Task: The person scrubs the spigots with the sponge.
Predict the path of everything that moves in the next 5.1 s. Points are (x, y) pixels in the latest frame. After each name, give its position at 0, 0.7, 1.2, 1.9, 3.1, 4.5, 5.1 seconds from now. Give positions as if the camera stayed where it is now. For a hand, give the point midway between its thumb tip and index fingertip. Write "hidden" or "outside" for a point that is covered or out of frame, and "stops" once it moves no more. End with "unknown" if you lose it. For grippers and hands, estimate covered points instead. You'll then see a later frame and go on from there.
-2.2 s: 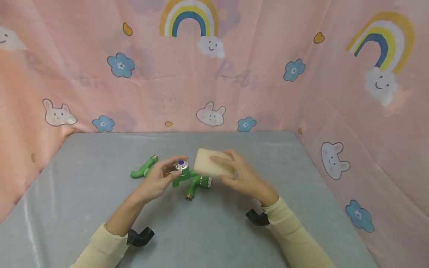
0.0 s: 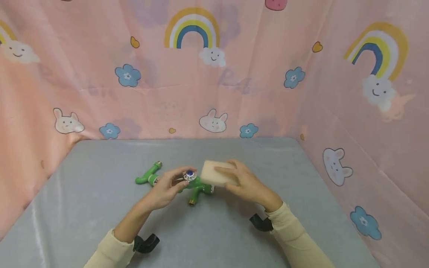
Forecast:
cream rectangular sponge: (219, 173) (227, 171) (218, 173) (222, 168) (212, 168) (212, 167) (228, 158)
green spigot with chrome cap: (192, 181) (189, 179) (187, 179) (186, 178) (182, 174) (183, 167) (184, 163)
left hand: (199, 176) (196, 173) (196, 171) (190, 165) (186, 160) (188, 165) (189, 165)
right hand: (227, 175) (234, 171) (226, 175) (230, 171) (223, 170) (222, 168) (234, 161)

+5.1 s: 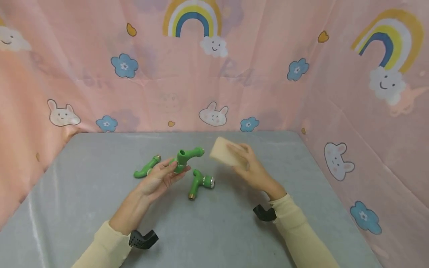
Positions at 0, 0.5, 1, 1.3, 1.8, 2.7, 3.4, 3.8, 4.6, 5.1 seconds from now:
cream rectangular sponge: (229, 153) (225, 155) (208, 161) (215, 159) (221, 154) (212, 161) (218, 162) (208, 168) (219, 157) (215, 159)
green spigot with chrome cap: (184, 159) (184, 157) (190, 165) (187, 160) (184, 156) (187, 164) (189, 168) (184, 161) (191, 162) (192, 170)
left hand: (189, 161) (189, 161) (199, 168) (194, 166) (190, 160) (195, 166) (190, 171) (192, 164) (192, 160) (196, 162)
right hand: (235, 156) (233, 157) (220, 163) (225, 163) (230, 157) (223, 163) (227, 165) (222, 168) (229, 160) (227, 162)

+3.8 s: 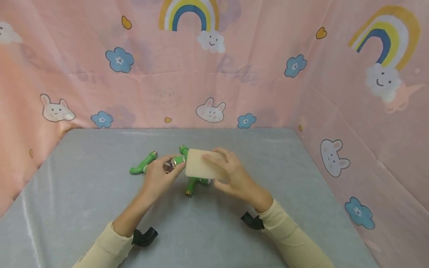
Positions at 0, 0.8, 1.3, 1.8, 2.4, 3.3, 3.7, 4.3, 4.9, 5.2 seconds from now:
cream rectangular sponge: (205, 165) (216, 154) (212, 156) (219, 151) (211, 159) (217, 159) (222, 158) (213, 166) (218, 164) (211, 157)
green spigot with chrome cap: (181, 158) (188, 158) (189, 167) (182, 162) (181, 164) (183, 170) (182, 166) (184, 169) (185, 164) (180, 167)
left hand: (189, 161) (189, 157) (193, 159) (181, 151) (193, 157) (196, 168) (193, 165) (196, 169) (194, 165) (195, 165)
right hand: (219, 165) (226, 156) (224, 159) (229, 156) (221, 163) (226, 164) (229, 162) (222, 169) (227, 165) (222, 162)

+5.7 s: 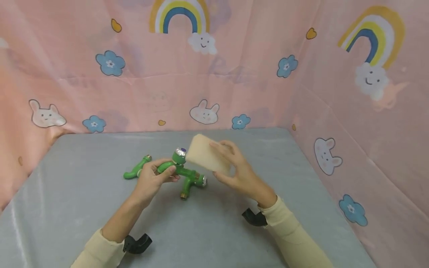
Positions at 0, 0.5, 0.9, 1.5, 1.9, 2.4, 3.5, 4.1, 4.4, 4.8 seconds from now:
cream rectangular sponge: (208, 154) (206, 158) (204, 156) (208, 155) (204, 159) (207, 156) (210, 160) (204, 168) (211, 161) (203, 166)
green spigot with chrome cap: (178, 167) (179, 169) (181, 172) (177, 169) (178, 171) (176, 170) (174, 172) (174, 175) (174, 171) (174, 170)
right hand: (217, 159) (217, 162) (215, 160) (216, 160) (213, 163) (216, 161) (218, 166) (214, 171) (221, 163) (214, 167)

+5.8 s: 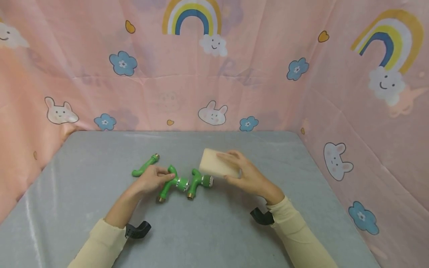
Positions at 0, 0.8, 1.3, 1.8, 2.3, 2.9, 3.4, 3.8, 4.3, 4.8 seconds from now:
cream rectangular sponge: (219, 163) (219, 163) (221, 161) (220, 162) (220, 162) (220, 162) (216, 160) (207, 166) (207, 170) (218, 163)
green spigot with chrome cap: (145, 167) (145, 167) (145, 167) (145, 167) (148, 167) (149, 165) (158, 157) (179, 171) (182, 175) (175, 169)
left hand: (181, 175) (177, 175) (171, 165) (157, 154) (153, 166) (158, 165) (167, 156) (190, 169) (195, 176) (187, 167)
right hand: (228, 165) (228, 165) (230, 163) (229, 163) (228, 163) (228, 164) (224, 164) (217, 170) (217, 172) (227, 166)

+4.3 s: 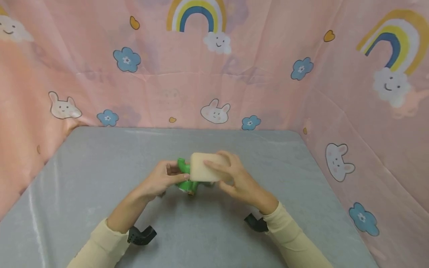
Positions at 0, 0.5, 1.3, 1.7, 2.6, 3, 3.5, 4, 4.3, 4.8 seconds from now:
cream rectangular sponge: (209, 167) (219, 161) (218, 162) (220, 159) (220, 158) (229, 162) (219, 164) (211, 162) (224, 157) (220, 163)
green spigot with chrome cap: (186, 172) (179, 166) (179, 165) (182, 165) (184, 164) (186, 165) (189, 166) (185, 172) (186, 165) (183, 163)
left hand: (196, 174) (189, 165) (190, 167) (195, 167) (195, 167) (197, 165) (200, 170) (199, 174) (193, 166) (191, 161)
right hand: (219, 171) (229, 165) (228, 165) (229, 162) (231, 161) (236, 163) (227, 166) (222, 166) (231, 163) (227, 167)

